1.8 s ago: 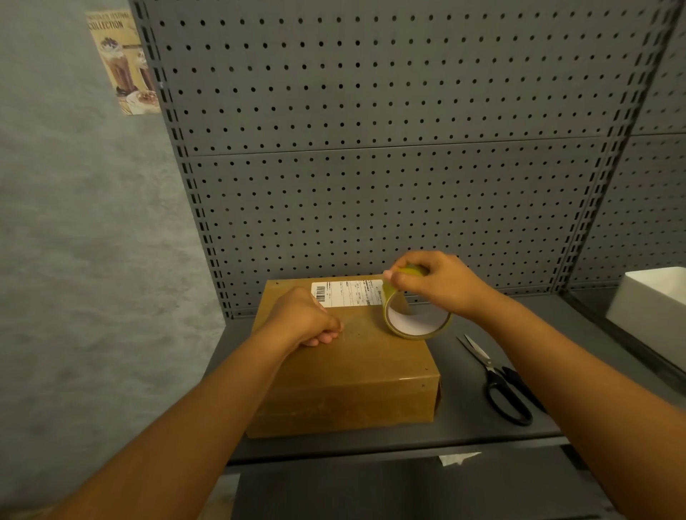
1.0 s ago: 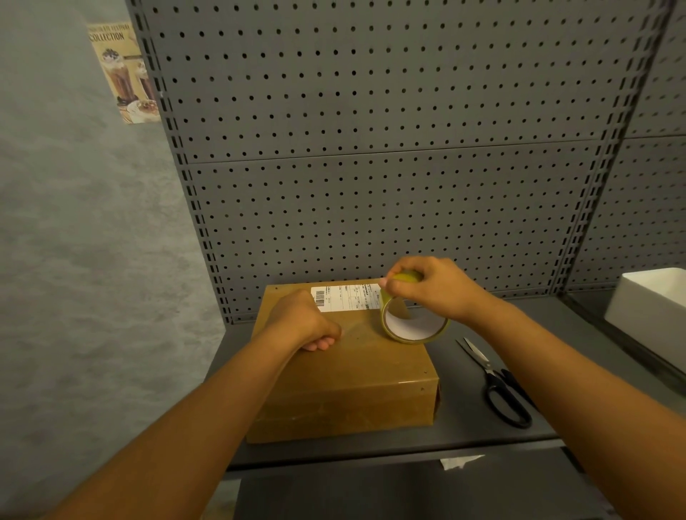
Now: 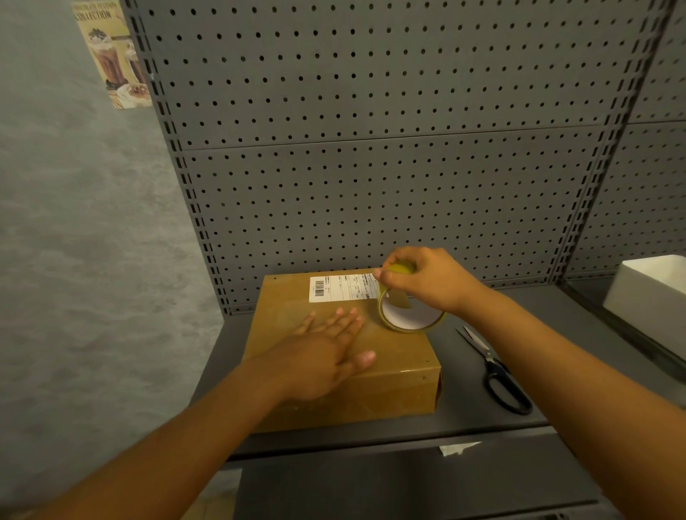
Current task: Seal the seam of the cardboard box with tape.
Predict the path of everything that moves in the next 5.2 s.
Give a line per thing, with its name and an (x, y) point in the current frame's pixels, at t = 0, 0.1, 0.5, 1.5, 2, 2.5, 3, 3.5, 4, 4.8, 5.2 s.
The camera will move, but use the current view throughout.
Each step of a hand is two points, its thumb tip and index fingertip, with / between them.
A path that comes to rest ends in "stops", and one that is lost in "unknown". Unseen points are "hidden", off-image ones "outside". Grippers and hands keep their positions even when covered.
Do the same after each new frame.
brown cardboard box: (343, 351) (343, 351) (343, 351) (343, 351) (343, 351) (336, 352) (326, 366) (317, 370) stops
yellow tape roll: (411, 299) (410, 300) (410, 300) (410, 300) (406, 300) (405, 295) (386, 288) stops
black-handled scissors: (494, 368) (494, 368) (494, 368) (494, 368) (494, 368) (494, 368) (494, 368) (494, 368) (509, 373) (467, 327) (447, 348)
left hand: (371, 355)/(366, 312) (373, 358)/(369, 314) (381, 370)/(375, 316) (384, 387)/(377, 308) (383, 381)/(376, 309) (316, 313)/(299, 283) (298, 319)/(271, 313) (373, 283)/(377, 274) (367, 280)/(379, 271) (369, 281)/(380, 272) (368, 282)/(378, 277)
right hand: (373, 270)/(384, 277) (374, 270)/(385, 276) (377, 272)/(384, 276) (379, 273)/(385, 276) (379, 271)/(381, 269) (384, 267)/(380, 266) (372, 261)/(362, 254) (375, 260)/(371, 240) (497, 369)/(507, 348) (447, 331)/(460, 327) (438, 352)/(456, 342)

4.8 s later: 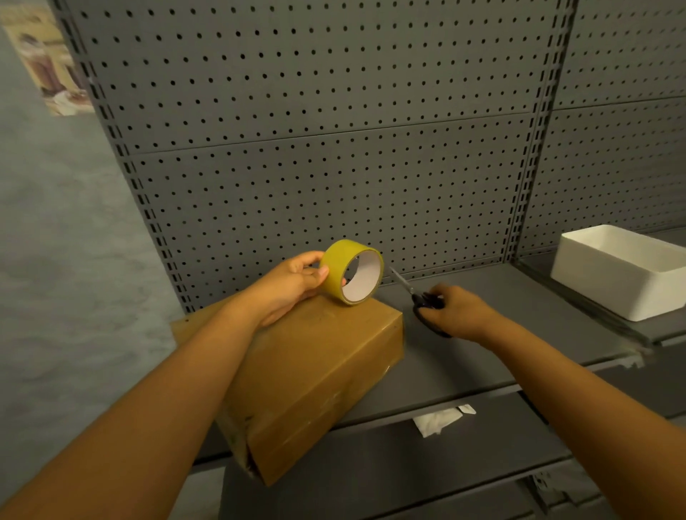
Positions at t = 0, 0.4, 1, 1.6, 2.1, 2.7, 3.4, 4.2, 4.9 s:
yellow tape roll: (352, 271) (353, 272) (352, 271) (353, 272) (353, 272) (353, 271) (394, 270) (430, 314) (429, 310)
black-handled scissors: (422, 300) (410, 323) (381, 338) (361, 322) (364, 324) (376, 323) (465, 327) (480, 324) (493, 328)
left hand: (330, 269)/(341, 260) (330, 271)/(340, 266) (332, 267)/(340, 267) (332, 268)/(341, 265) (332, 270)/(342, 268) (333, 266)/(342, 266) (385, 271)/(392, 267) (419, 324)/(433, 320) (286, 294)/(275, 291)
right hand: (410, 311)/(422, 306) (402, 331)/(419, 320) (383, 346)/(393, 334) (358, 333)/(374, 316) (361, 337)/(378, 321) (358, 340)/(386, 321) (461, 339)/(474, 327) (481, 333)/(490, 318) (356, 289)/(358, 276)

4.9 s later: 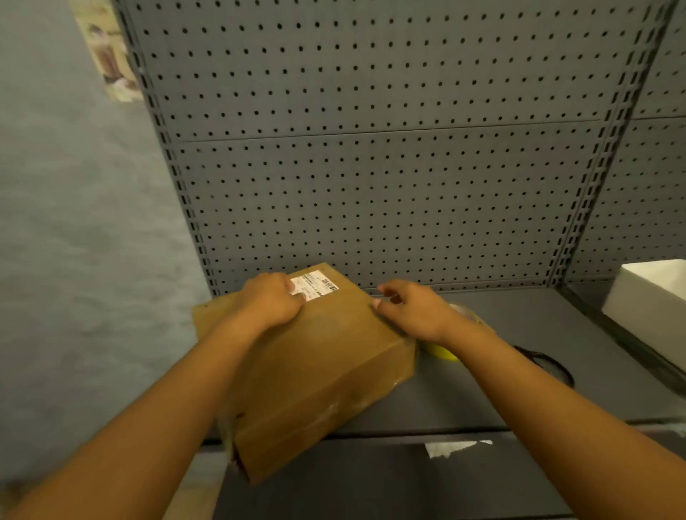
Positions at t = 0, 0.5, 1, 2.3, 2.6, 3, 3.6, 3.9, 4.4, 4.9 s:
brown cardboard box: (309, 362) (318, 358) (314, 347) (311, 342) stops
left hand: (301, 293)/(292, 287) (306, 304)/(303, 282) (316, 299)/(324, 281) (316, 343)/(329, 316) (319, 347)/(323, 323) (330, 348)/(338, 308) (331, 342)/(337, 302) (329, 343)/(337, 303) (301, 318)/(311, 293) (271, 327)/(280, 294)
right hand: (371, 298)/(377, 283) (381, 308)/(383, 302) (350, 313)/(358, 279) (337, 342)/(338, 316) (343, 347)/(349, 337) (326, 334)/(334, 304) (326, 327)/(332, 299) (327, 333)/(336, 303) (320, 318)/(327, 300) (270, 328)/(273, 298)

